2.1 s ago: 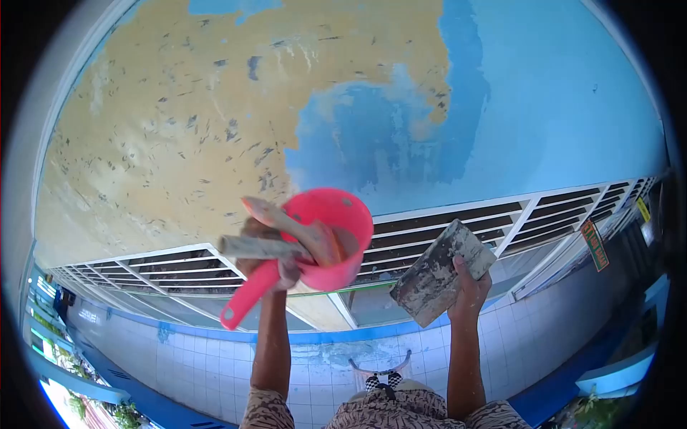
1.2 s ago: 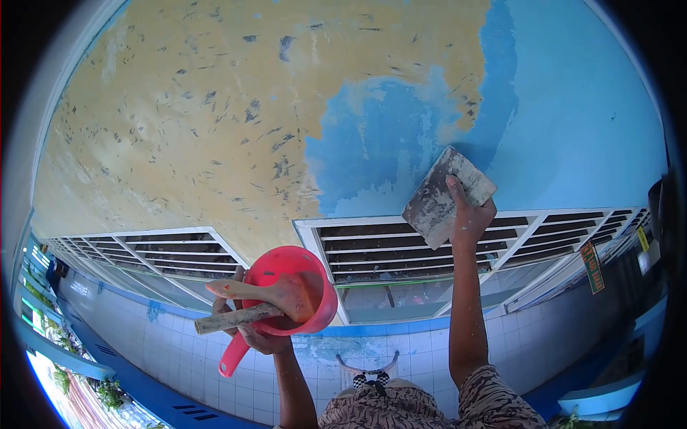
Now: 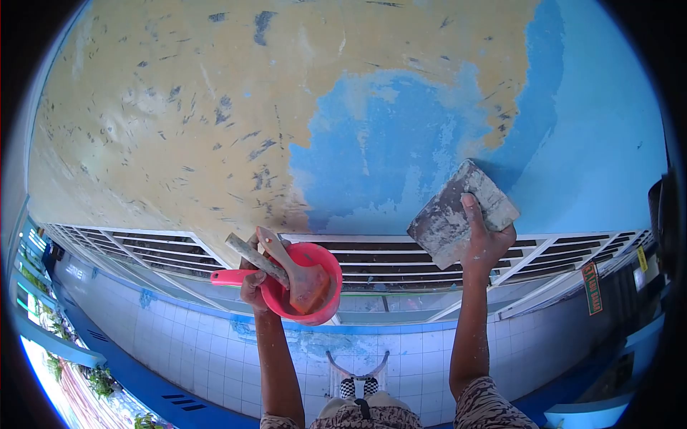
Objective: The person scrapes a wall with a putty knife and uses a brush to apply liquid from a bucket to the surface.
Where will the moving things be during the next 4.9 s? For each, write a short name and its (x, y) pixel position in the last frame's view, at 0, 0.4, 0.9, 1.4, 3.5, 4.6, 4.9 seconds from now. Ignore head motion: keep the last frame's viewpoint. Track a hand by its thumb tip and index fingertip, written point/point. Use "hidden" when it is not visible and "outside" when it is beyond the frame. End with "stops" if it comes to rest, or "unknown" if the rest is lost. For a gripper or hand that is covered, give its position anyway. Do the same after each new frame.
pink plastic water scoop: (302, 283) (300, 267) hidden hidden hidden (296, 266) (296, 267)
wide rectangular putty knife: (463, 213) (454, 193) (463, 211) (469, 208) (431, 209) (431, 219) (428, 216)
wide wooden-handled paintbrush: (295, 273) (295, 258) hidden hidden hidden (292, 256) (293, 257)
left hand: (260, 276)/(258, 227) (262, 255)/(270, 225) unknown
right hand: (468, 196)/(480, 191) (458, 184)/(477, 173) (468, 197)/(482, 190) (473, 193)/(487, 188) (401, 224)/(399, 194) (406, 228)/(398, 196) (406, 222)/(400, 190)

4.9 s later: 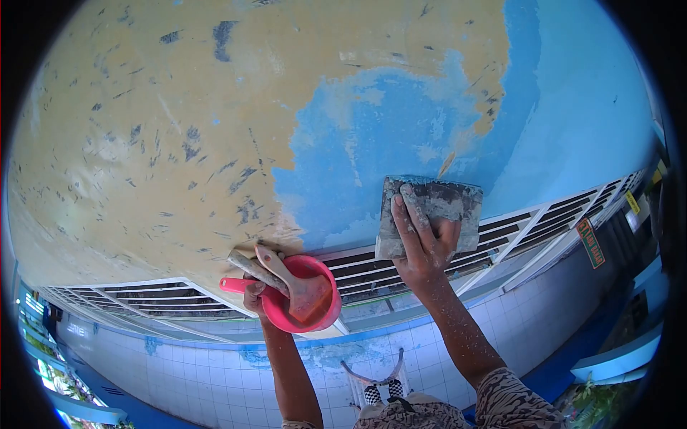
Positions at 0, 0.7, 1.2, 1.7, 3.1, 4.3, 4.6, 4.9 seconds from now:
pink plastic water scoop: (299, 294) (300, 294) (300, 294) (300, 294) (338, 396) (364, 382) stops
wide rectangular putty knife: (429, 217) (433, 215) (431, 215) (470, 124) (410, 261) (396, 264) stops
wide wooden-handled paintbrush: (294, 284) (294, 285) (292, 284) (292, 286) (330, 390) (355, 371) (359, 384) (364, 380)
left hand: (258, 287)/(259, 254) (258, 287)/(260, 254) (257, 287)/(260, 254) (257, 286)/(260, 253) (295, 397)/(298, 368) (318, 381)/(331, 357) (325, 379)/(341, 355) (331, 377)/(346, 356)
right hand: (407, 226)/(397, 196) (402, 230)/(404, 195) (390, 231)/(403, 192) (448, 145)/(455, 86) (424, 240)/(430, 239) (370, 382)/(363, 357) (377, 393)/(370, 376) (378, 394)/(374, 376)

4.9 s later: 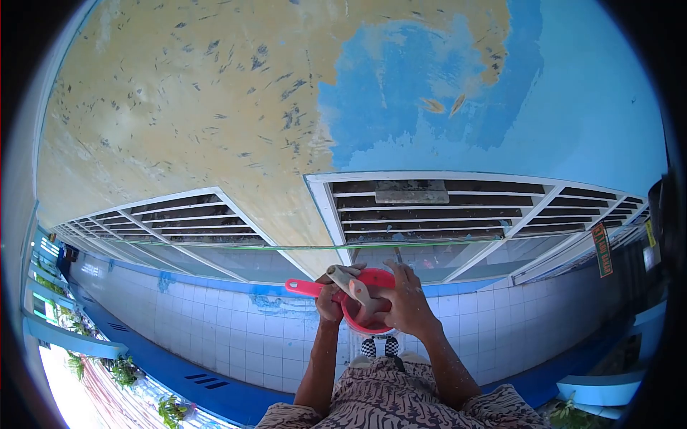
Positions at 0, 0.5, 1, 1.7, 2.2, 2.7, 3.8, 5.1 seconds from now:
pink plastic water scoop: (369, 300) (369, 301) (370, 301) (373, 295) (369, 291) (360, 301) (333, 317) (336, 316)
wide wooden-handled paintbrush: (365, 298) (375, 319) (416, 287) (424, 282) (423, 276) (505, 130) (449, 174) (540, 80)
left hand: (335, 288)/(353, 272) (328, 291)/(347, 283) (331, 292)/(347, 281) (335, 287)/(351, 276) (332, 285)/(348, 274) (317, 299)/(332, 287) (284, 311)/(304, 297) (289, 309)/(308, 297)
right hand: (375, 316)/(374, 295) (386, 321)/(389, 312) (413, 299)/(421, 278) (425, 290)/(431, 272) (427, 283)/(431, 263) (480, 134)/(503, 130) (443, 185)/(460, 175) (509, 72)/(535, 68)

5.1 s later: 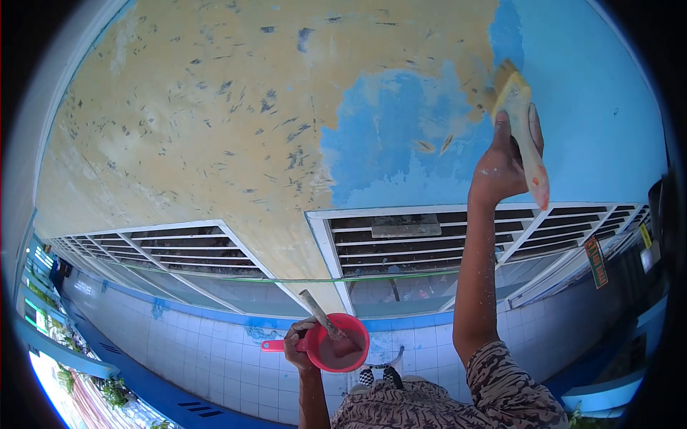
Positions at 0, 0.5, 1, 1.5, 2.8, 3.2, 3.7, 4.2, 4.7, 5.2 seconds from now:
pink plastic water scoop: (337, 343) (337, 344) (344, 345) (317, 355) (327, 312) (298, 286) (323, 305) (355, 325) (355, 323) (366, 323)
wide wooden-handled paintbrush: (518, 118) (435, 50) (186, 28) hidden (505, 161) (506, 169) (410, 244) (379, 309) (367, 317) (356, 320)
left hand: (292, 337)/(310, 326) (289, 338)/(309, 326) (294, 339)/(315, 326) (269, 352)/(285, 337) (275, 307)/(294, 293) (244, 289)/(261, 273) (275, 306)/(290, 291) (310, 317)/(330, 305) (308, 323)/(326, 308) (320, 326)/(330, 303)
right hand: (490, 114)/(514, 107) (425, 60)/(438, 36) (218, 23)/outside unknown

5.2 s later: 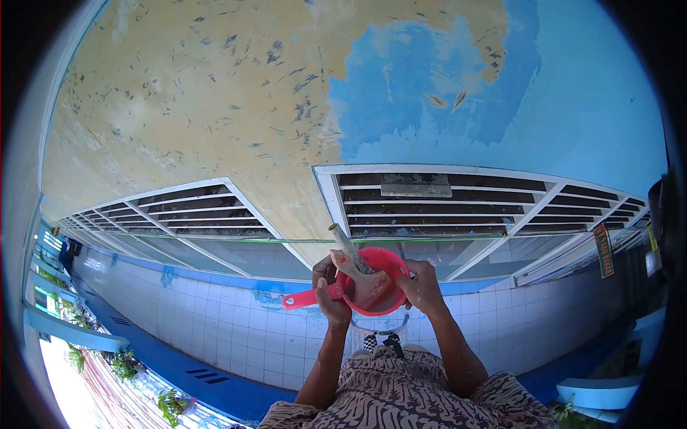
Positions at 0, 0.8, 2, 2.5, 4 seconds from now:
pink plastic water scoop: (371, 282) (360, 289) (393, 287) (386, 254) (374, 211)
wide rectangular putty knife: (415, 186) (415, 186) (548, 237) (549, 269) (530, 251)
wide wooden-handled paintbrush: (362, 279) (351, 281) (399, 280) (394, 253) (382, 204)
left hand: (324, 283)/(335, 260) (345, 305)/(343, 279) (380, 273)/(393, 263) (384, 234)/(397, 200) (371, 196)/(379, 183)
right hand: (400, 278)/(391, 270) (413, 225)/(418, 204) (520, 232)/(536, 221) (509, 248)/(520, 234) (511, 250)/(511, 242)

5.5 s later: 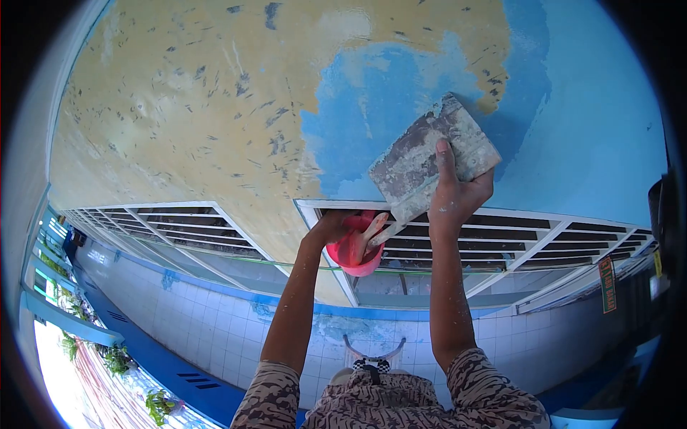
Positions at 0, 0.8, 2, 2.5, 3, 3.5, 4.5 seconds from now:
wide rectangular putty knife: (435, 159) (438, 158) (424, 141) (412, 148) (415, 170) (416, 172) (423, 170)
right hand: (445, 144)/(465, 139) (447, 140)/(469, 134) (440, 133)/(461, 131) (435, 142)/(452, 143) (437, 163)/(454, 166) (439, 169)/(455, 171) (445, 163)/(461, 168)

